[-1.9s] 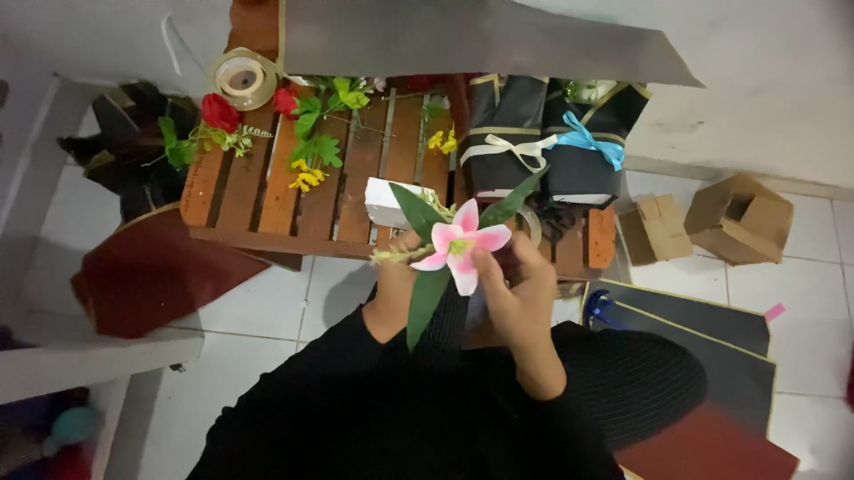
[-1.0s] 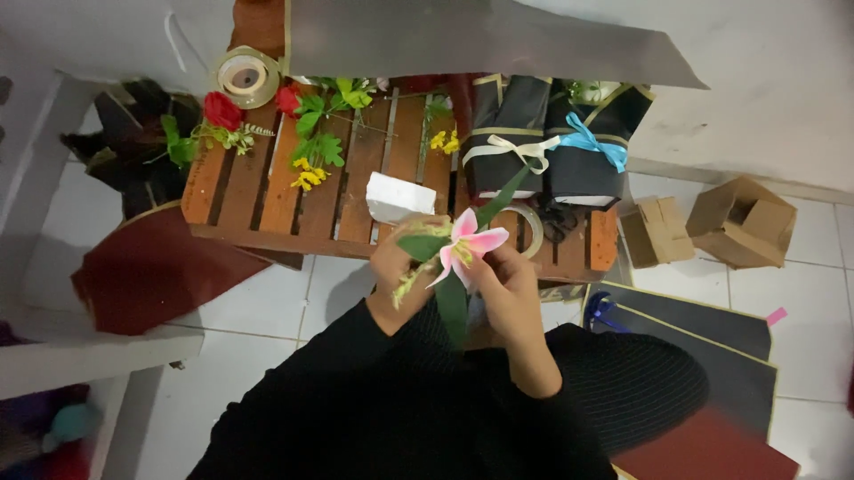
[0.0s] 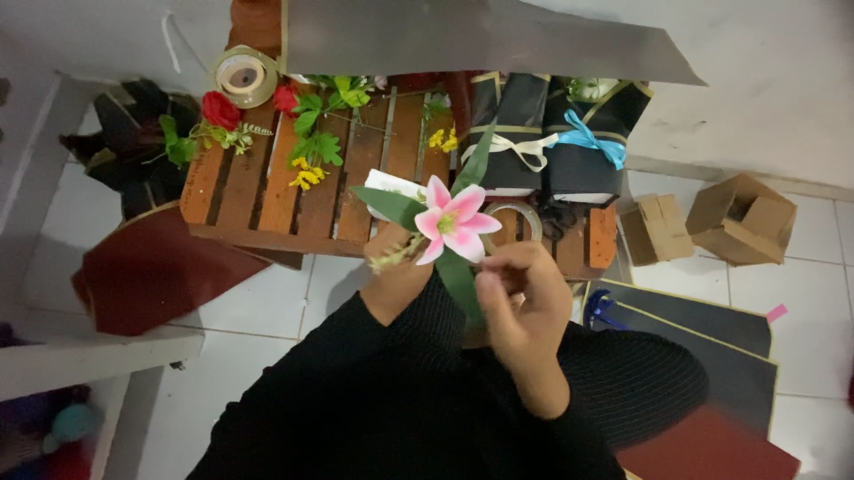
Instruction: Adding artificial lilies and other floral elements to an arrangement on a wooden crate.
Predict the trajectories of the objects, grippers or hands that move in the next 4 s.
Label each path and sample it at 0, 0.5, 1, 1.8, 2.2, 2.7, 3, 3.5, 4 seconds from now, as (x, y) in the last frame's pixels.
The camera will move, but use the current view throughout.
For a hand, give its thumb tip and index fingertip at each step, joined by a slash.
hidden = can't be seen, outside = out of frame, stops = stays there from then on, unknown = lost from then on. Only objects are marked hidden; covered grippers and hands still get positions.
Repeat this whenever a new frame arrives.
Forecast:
pink artificial lily with green leaves: (448, 224) (456, 223) (452, 215) (457, 223) (465, 222) (464, 224) (465, 227) stops
left hand: (451, 229)/(442, 201) (423, 229)/(437, 194) (438, 224)/(432, 205) (449, 236)/(442, 232) (465, 247)/(439, 244) (463, 243)/(453, 236) (458, 240)/(456, 235) (462, 246)/(459, 235) (467, 249)/(461, 242)
right hand: (477, 268)/(481, 264) (447, 239)/(449, 234) (467, 234)/(470, 240) (461, 236)/(453, 237) (471, 225)/(463, 235) (469, 228)/(465, 239) (463, 233)/(459, 239) (470, 225)/(464, 238) (461, 239)/(471, 245)

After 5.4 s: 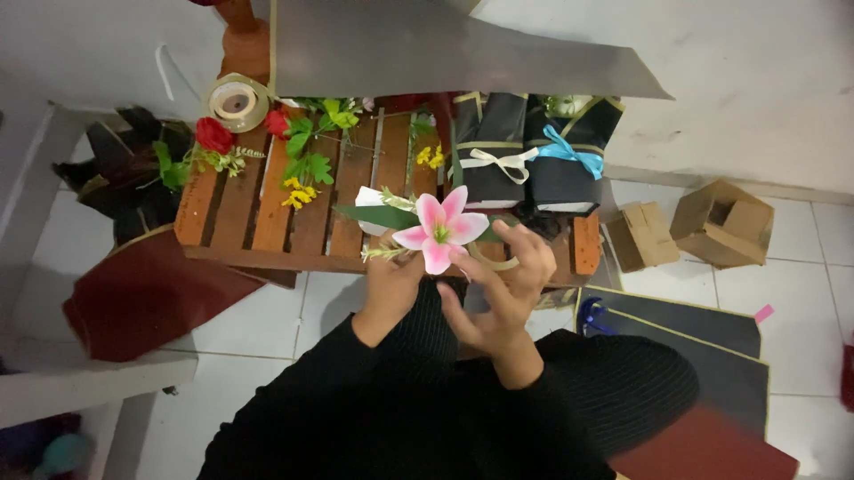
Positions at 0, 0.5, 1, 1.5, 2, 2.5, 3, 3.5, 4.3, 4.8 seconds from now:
pink artificial lily with green leaves: (440, 233) (444, 246) (467, 247) (475, 244) (452, 233) (442, 253) (441, 277) (443, 277) (455, 287) (459, 295)
left hand: (428, 244)/(424, 228) (434, 254)/(435, 237) (447, 256)/(436, 244) (457, 255)/(449, 242) (442, 246)/(434, 236) (428, 255)/(431, 250) (423, 270)/(436, 277) (429, 268)/(438, 277) (445, 272)/(449, 278) (454, 282)/(453, 289)
right hand: (439, 283)/(452, 258) (446, 268)/(443, 264) (467, 264)/(467, 259) (460, 248)/(474, 259) (470, 282)/(478, 284) (586, 263)/(553, 270) (497, 242)/(495, 231) (482, 244)/(484, 241) (466, 263)/(473, 256) (490, 226)/(491, 231)

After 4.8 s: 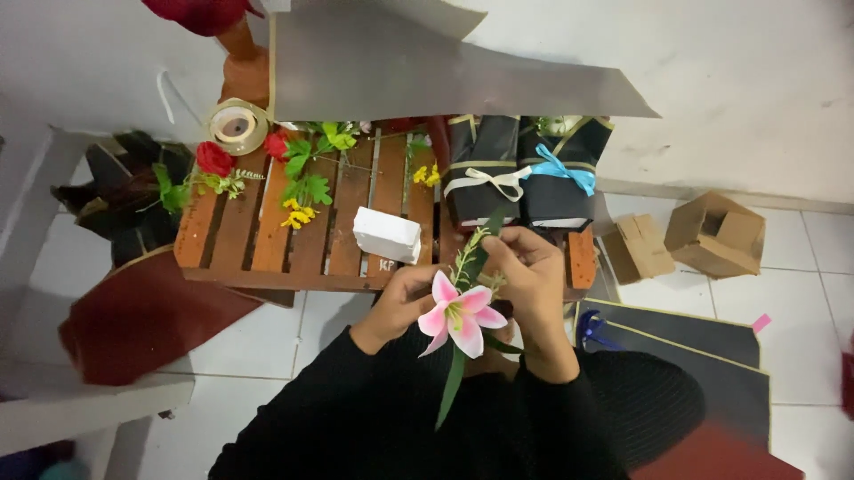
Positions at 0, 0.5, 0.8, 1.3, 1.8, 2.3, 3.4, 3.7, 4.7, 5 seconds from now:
pink artificial lily with green leaves: (456, 311) (436, 264) (440, 265) (430, 271) (420, 247) (453, 284) (461, 270) (465, 272) (459, 265) (458, 271)
left hand: (451, 297)/(451, 304) (432, 267)/(439, 258) (426, 278)/(423, 260) (414, 277)/(420, 249) (421, 269)/(415, 235) (436, 288)/(434, 240) (448, 275)/(440, 259) (453, 279)/(441, 259) (448, 272)/(435, 262) (435, 276)/(442, 255)
right hand: (486, 241)/(487, 246) (559, 227)/(529, 210) (501, 253)/(481, 238) (462, 287)/(463, 264) (458, 279)/(461, 271) (474, 246)/(478, 251) (505, 273)/(510, 249) (478, 283)/(484, 284) (458, 285)/(453, 269) (456, 277)/(447, 276)

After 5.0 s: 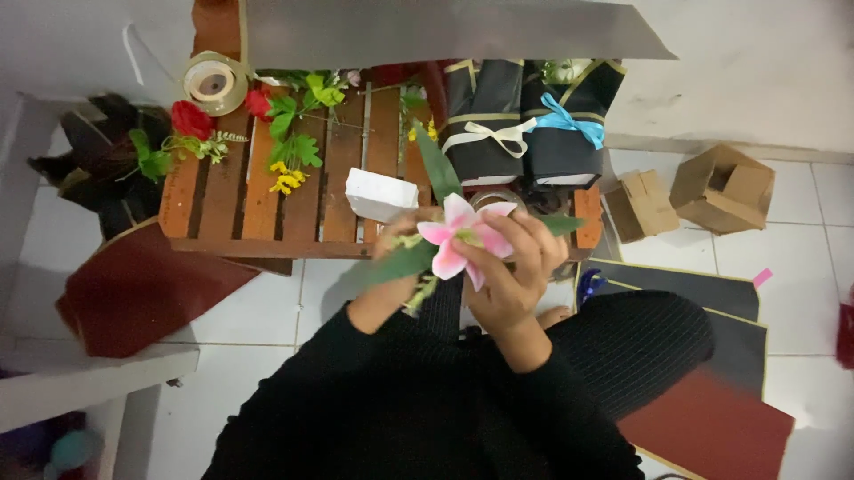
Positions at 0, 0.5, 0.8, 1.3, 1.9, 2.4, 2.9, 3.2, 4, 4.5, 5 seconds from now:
pink artificial lily with green leaves: (462, 236) (460, 239) (468, 231) (459, 231) (445, 239) (437, 248) (437, 244) (437, 240) (440, 250) (446, 246) (438, 237)
left hand: (437, 242)/(443, 221) (434, 246)/(432, 239) (429, 217)/(426, 226) (427, 226)/(428, 210) (426, 222)/(429, 225) (426, 235)/(428, 205) (425, 234)/(414, 187) (434, 234)/(389, 198) (427, 232)/(439, 232) (428, 231)/(440, 221) (421, 220)/(428, 208)
right hand: (461, 242)/(451, 242) (458, 243)/(451, 244) (468, 238)/(467, 242) (454, 241)/(455, 249) (443, 243)/(440, 257) (431, 249)/(439, 263) (433, 251)/(433, 261) (432, 248)/(433, 255) (445, 241)/(446, 226) (470, 204)/(474, 196) (496, 192)/(491, 183)

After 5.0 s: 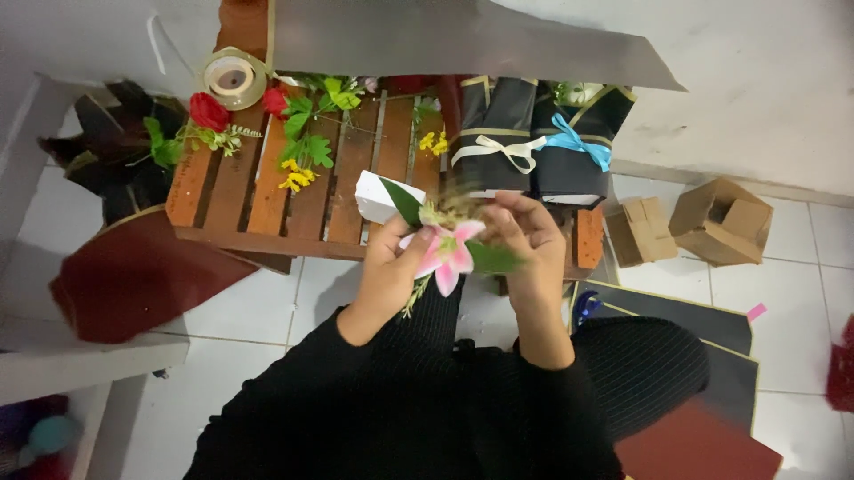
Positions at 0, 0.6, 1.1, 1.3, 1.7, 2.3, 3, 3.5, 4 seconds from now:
pink artificial lily with green leaves: (446, 247) (454, 235) (455, 224) (460, 199) (591, 133) (499, 110) (460, 120) (449, 140) (429, 148)
white foam block: (388, 200) (388, 200) (388, 200) (388, 200) (398, 193) (415, 210) (408, 208) (406, 208) (401, 207)
left hand: (430, 229)/(437, 218) (436, 233)/(435, 214) (432, 199)/(432, 190) (433, 171)/(433, 168) (368, 188)/(384, 121) (411, 223)/(401, 189) stops
right hand: (507, 206)/(502, 198) (470, 250)/(480, 228) (475, 239)/(476, 210) (456, 229)/(458, 218) (515, 183)/(500, 185) (448, 160)/(422, 159) (417, 158)/(402, 177) (419, 182)/(407, 173) (421, 197)/(410, 185)

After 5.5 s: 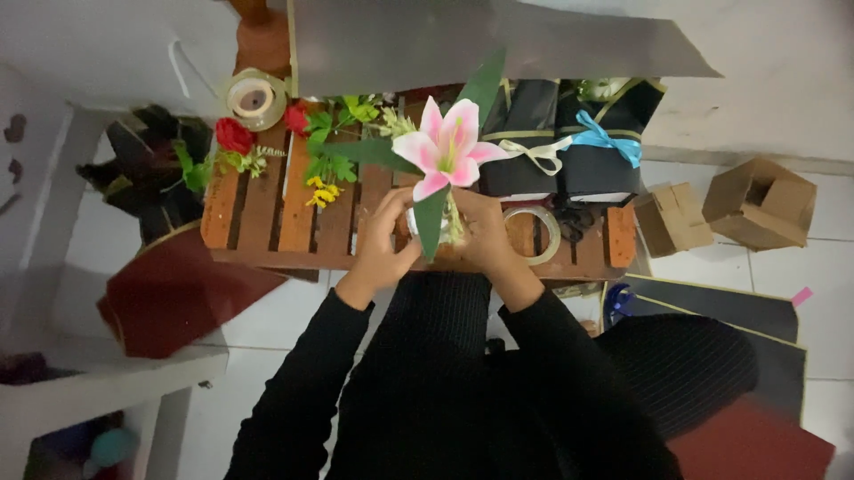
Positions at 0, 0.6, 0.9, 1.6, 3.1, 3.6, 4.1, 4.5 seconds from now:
pink artificial lily with green leaves: (444, 160) (440, 169) (442, 177) (441, 163) (447, 185) (438, 184) (516, 138) (572, 84)
white foam block: (427, 221) hidden hidden hidden hidden hidden (441, 227) (447, 209)
left hand: (418, 227)/(430, 190) (441, 210)/(434, 200) (437, 198)/(435, 217) (421, 201)/(433, 193) (428, 201)/(436, 191) (432, 193)/(438, 210) (439, 242)/(411, 184) (422, 204)/(417, 190)
right hand: (434, 224)/(433, 211) (440, 207)/(439, 193) (434, 214)/(438, 193) (434, 218)/(437, 191) (459, 197)/(456, 190) (432, 205)/(443, 186) (470, 177)/(456, 173) (525, 132)/(506, 138)

